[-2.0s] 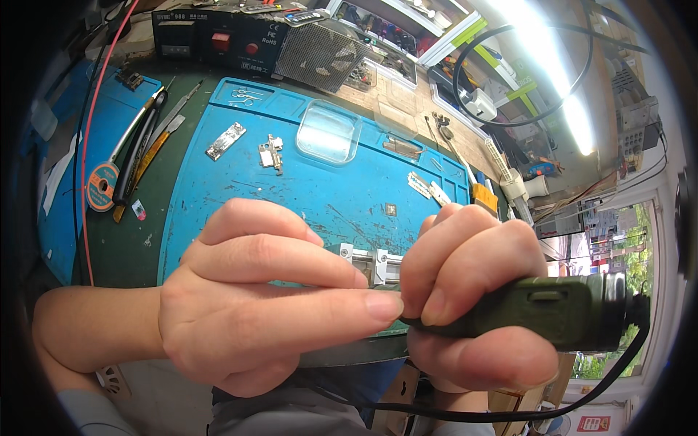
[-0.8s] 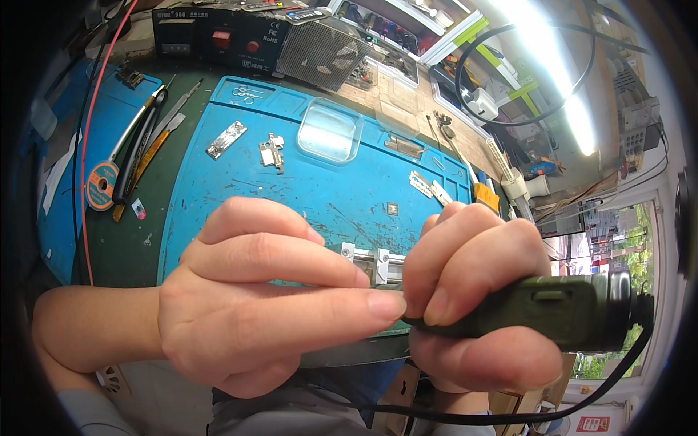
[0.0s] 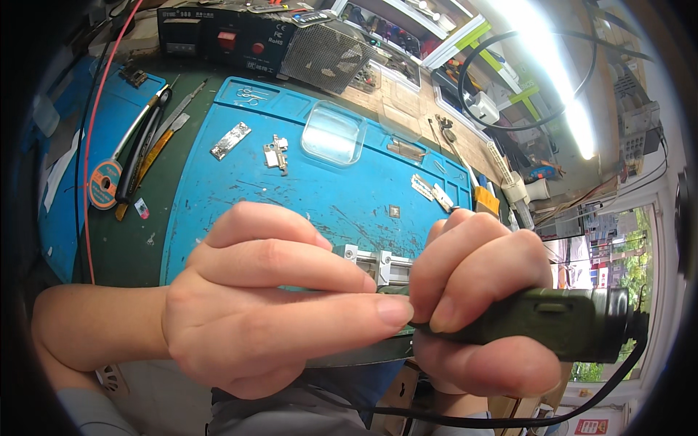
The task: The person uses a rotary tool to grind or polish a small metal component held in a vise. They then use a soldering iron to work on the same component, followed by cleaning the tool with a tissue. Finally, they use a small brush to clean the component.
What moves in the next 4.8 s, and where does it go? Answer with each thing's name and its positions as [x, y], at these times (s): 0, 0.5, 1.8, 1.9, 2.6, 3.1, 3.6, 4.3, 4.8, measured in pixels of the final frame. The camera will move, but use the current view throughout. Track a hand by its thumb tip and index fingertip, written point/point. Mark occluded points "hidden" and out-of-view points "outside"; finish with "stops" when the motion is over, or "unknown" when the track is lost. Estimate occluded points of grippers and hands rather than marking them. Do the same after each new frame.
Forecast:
green rotary tool: [534, 322] [533, 318] [531, 309] [533, 310] [532, 307] [532, 308] [533, 308] [532, 309] [539, 305]
left hand: [309, 305]/[379, 304] [301, 305]/[376, 298] [298, 304]/[374, 295] [298, 304]/[373, 294] [295, 301]/[373, 293] [299, 305]/[373, 292] [296, 303]/[373, 295] [304, 302]/[374, 294] [292, 287]/[375, 271]
right hand: [497, 397]/[446, 351] [502, 392]/[444, 339] [521, 395]/[452, 317] [523, 395]/[451, 316] [523, 400]/[451, 306] [526, 408]/[449, 303] [528, 411]/[450, 297] [532, 416]/[448, 289] [608, 372]/[514, 282]

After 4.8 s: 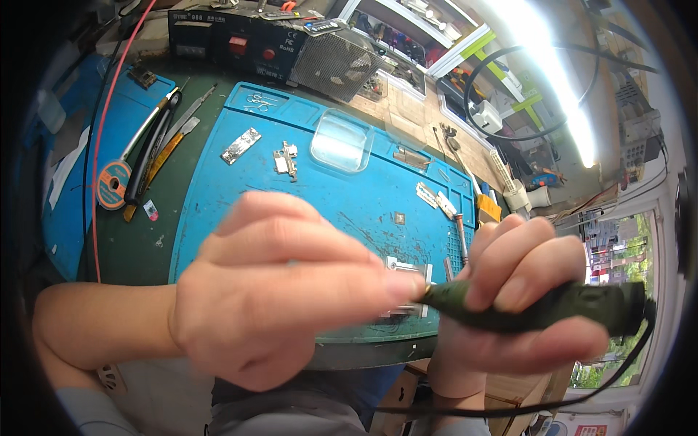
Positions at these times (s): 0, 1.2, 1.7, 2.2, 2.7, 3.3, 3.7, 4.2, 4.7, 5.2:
green rotary tool: [540, 307] [552, 226] [553, 229] [547, 223] [549, 223] [561, 198] [484, 271] [472, 265] stops
small square chip: [399, 219] [399, 219] [399, 219] [399, 219] [399, 219] [399, 219] [399, 219] [396, 238] [392, 259] [372, 292]
left hand: [307, 290]/[389, 275] [320, 320]/[339, 280] [314, 342]/[323, 333] [340, 299]/[338, 273] [326, 313]/[361, 240] [319, 285]/[344, 225] [315, 194]/[341, 177] [325, 191]/[334, 168] [320, 212]/[347, 181] [330, 250]/[366, 214]
right hand: [605, 370]/[517, 287] [604, 217]/[562, 190] [606, 215]/[562, 187] [597, 208]/[555, 184] [594, 205]/[551, 183] [555, 168]/[536, 156] [463, 278]/[465, 259] [404, 219]/[409, 206] [404, 263]/[405, 253] [376, 299]/[380, 286]

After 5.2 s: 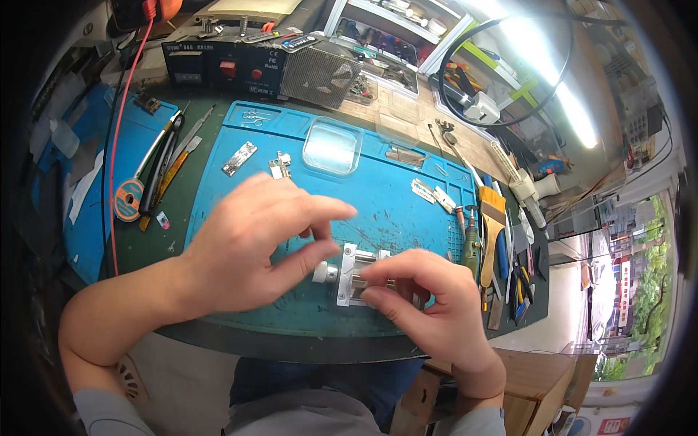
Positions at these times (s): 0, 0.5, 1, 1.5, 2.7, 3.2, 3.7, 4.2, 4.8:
small square chip: [365, 288] [348, 277] [355, 290] [355, 291] [354, 287] [354, 283] [353, 282] [352, 291] [402, 274]
left hand: [321, 249]/[349, 212] [332, 276]/[347, 221] [319, 243]/[338, 189] [313, 244]/[336, 189] [312, 248]/[338, 199] [311, 248]/[338, 199] [310, 247]/[339, 200] [310, 248]/[340, 200] [314, 257]/[345, 217]
right hand: [369, 294]/[371, 281] [358, 293]/[363, 280] [369, 308]/[368, 295] [369, 311]/[366, 296] [366, 308]/[364, 291] [365, 304]/[363, 289] [365, 304]/[363, 289] [365, 313]/[363, 298] [404, 284]/[416, 266]

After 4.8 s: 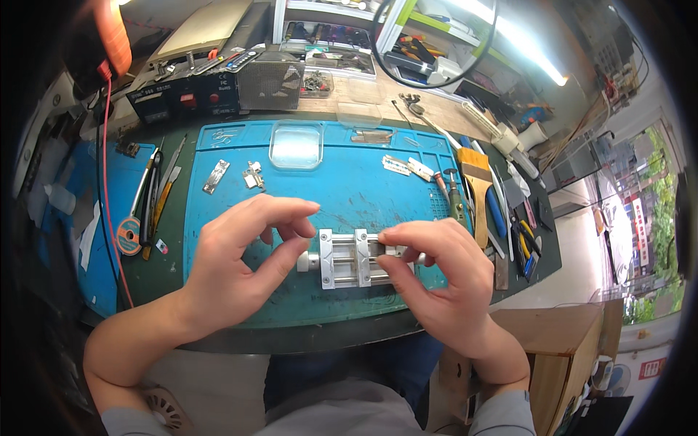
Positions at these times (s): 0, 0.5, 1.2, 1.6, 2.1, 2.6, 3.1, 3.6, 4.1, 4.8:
small square chip: [380, 249] [322, 251] [341, 263] [349, 269] stops
left hand: [298, 249]/[314, 206] [302, 271]/[310, 226] [314, 306]/[326, 283] [319, 283]/[334, 273] [324, 285]/[343, 279] stops
right hand: [388, 259]/[390, 238] [342, 258]/[336, 237] [351, 301]/[352, 278] [450, 297]/[472, 274] [489, 275]/[498, 258] [485, 276]/[494, 259] stops

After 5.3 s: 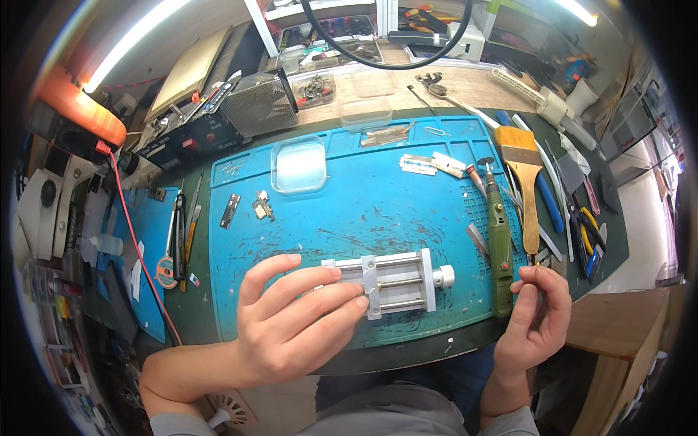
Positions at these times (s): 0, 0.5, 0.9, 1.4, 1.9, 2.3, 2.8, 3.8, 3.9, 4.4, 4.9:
green rotary tool: [499, 245] [499, 245] [499, 245] [499, 245] [499, 245] [499, 245] [499, 245] [369, 377] [314, 393] [113, 353] [107, 267]
small square chip: [364, 293] [368, 295] [372, 299] [324, 251] [313, 256] [304, 260] [293, 264] stops
left hand: [342, 310]/[357, 304] [347, 314]/[360, 307] [349, 317]/[362, 311] [301, 264]/[307, 258] [290, 259]/[293, 251] [354, 334]/[361, 279] [316, 311]/[301, 283] [351, 413]/[347, 355] [332, 417]/[338, 371] [130, 352]/[112, 341] [111, 280]/[102, 269]
right hand: [526, 290]/[535, 270] [528, 288]/[535, 268] [529, 286]/[536, 266] [537, 280]/[546, 259] [538, 272]/[545, 252] [540, 270]/[543, 252] [532, 268]/[539, 253] [376, 391]/[393, 388] [340, 408]/[335, 406] [407, 355]/[409, 347] [429, 344]/[433, 323]

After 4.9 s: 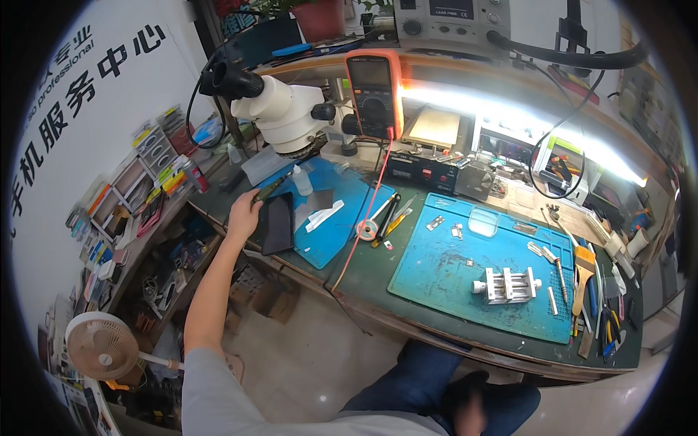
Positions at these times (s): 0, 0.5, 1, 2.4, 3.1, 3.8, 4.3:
black-handled metal-tipped tool: [387, 218] [387, 218] [408, 209] [470, 358] [565, 308] [557, 311] [558, 311]
left hand: [260, 203]/[257, 190] [258, 194]/[257, 190] [399, 218]/[395, 201] [470, 366]/[474, 353] [475, 310]/[488, 251] [477, 319]/[487, 254] [480, 316]/[488, 252]
right hand: [461, 406]/[473, 390] [457, 405]/[462, 398] [501, 399]/[513, 386] [463, 382]/[477, 355] [555, 327]/[566, 308] [552, 332]/[561, 306] [552, 332]/[562, 305]

